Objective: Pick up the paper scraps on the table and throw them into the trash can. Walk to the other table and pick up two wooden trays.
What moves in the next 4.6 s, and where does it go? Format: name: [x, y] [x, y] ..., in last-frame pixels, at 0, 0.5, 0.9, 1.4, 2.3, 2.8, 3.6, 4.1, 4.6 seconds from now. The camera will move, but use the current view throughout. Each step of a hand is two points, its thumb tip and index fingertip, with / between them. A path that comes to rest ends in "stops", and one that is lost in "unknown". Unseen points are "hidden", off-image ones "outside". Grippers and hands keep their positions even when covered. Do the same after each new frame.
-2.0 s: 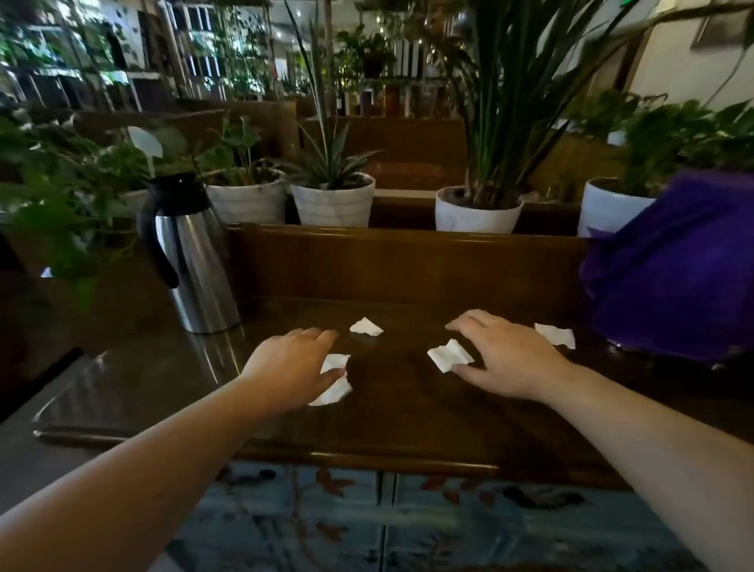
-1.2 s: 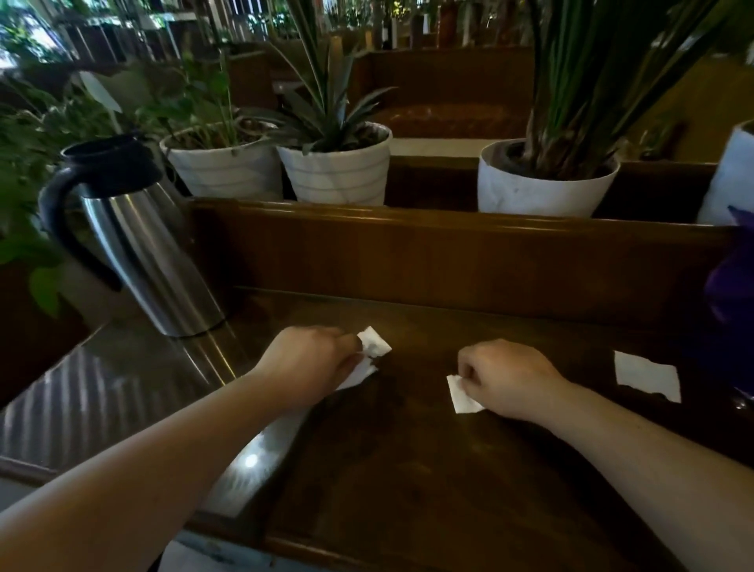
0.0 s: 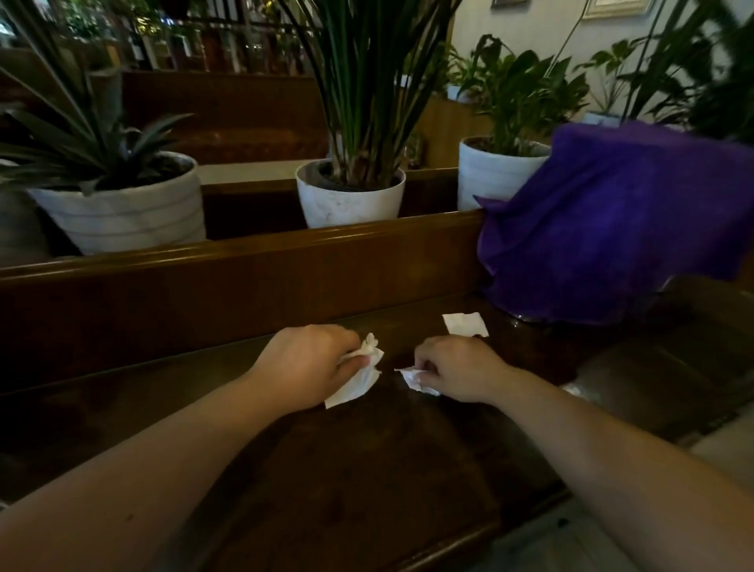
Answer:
large white paper scrap: [355, 381] [358, 362] [367, 363] [467, 442] outside outside hidden hidden hidden
small white paper scrap: [370, 346] [364, 328] [377, 326] [479, 399] hidden hidden hidden hidden hidden
folded white paper scrap: [417, 380] [457, 325] [464, 328] [571, 442] outside outside hidden hidden hidden
left hand: [370, 354]/[360, 359] [368, 336]/[360, 342] [377, 336]/[370, 341] [482, 414]/[466, 419] outside outside outside outside outside
right hand: [413, 376]/[417, 373] [457, 314]/[469, 317] [460, 327]/[471, 328] [567, 433]/[590, 450] outside outside outside outside outside

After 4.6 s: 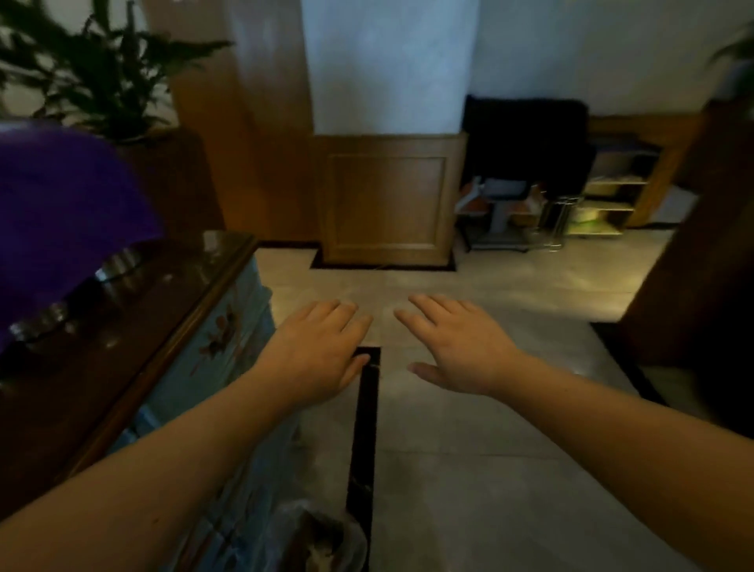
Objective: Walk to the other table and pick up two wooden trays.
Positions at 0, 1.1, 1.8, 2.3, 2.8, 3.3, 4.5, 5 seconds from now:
left hand: [363, 362]/[362, 317] outside outside outside outside outside outside outside

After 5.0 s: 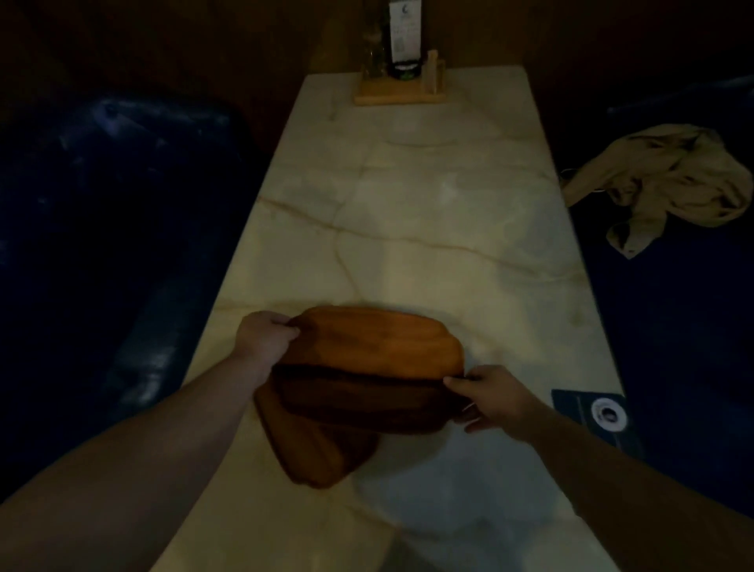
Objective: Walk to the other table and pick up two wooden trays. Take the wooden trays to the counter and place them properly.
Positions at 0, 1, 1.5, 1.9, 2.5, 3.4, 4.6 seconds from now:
wooden tray with dark stripe: [368, 369] [314, 393] [314, 392] [311, 364] [206, 412] hidden hidden
left hand: [299, 326]/[295, 322] [304, 315]/[307, 307] [295, 324]/[282, 323] [253, 308]/[259, 311] [43, 481]/[69, 499] unknown
right hand: [445, 378]/[454, 393] [350, 441]/[353, 478] [363, 432]/[366, 465] [384, 384]/[387, 403] [291, 341]/[290, 336] unknown

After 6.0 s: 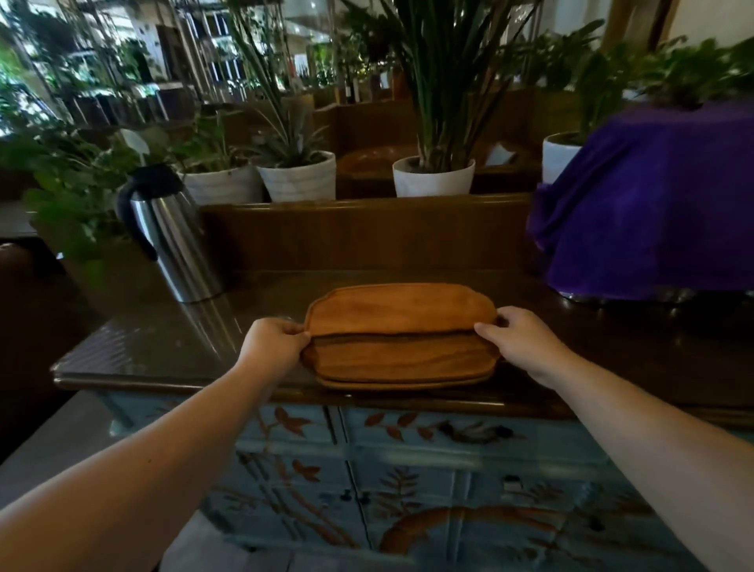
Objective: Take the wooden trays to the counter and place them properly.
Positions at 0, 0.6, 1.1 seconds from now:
wooden tray with dark stripe: [401, 335] [374, 293] [373, 291]
plain wooden tray: [401, 386] [370, 329] [369, 325]
left hand: [308, 331]/[315, 333] [309, 289]/[312, 288] [311, 290]/[315, 290]
right hand: [471, 318]/[473, 325] [429, 286]/[433, 292] [428, 279]/[432, 289]

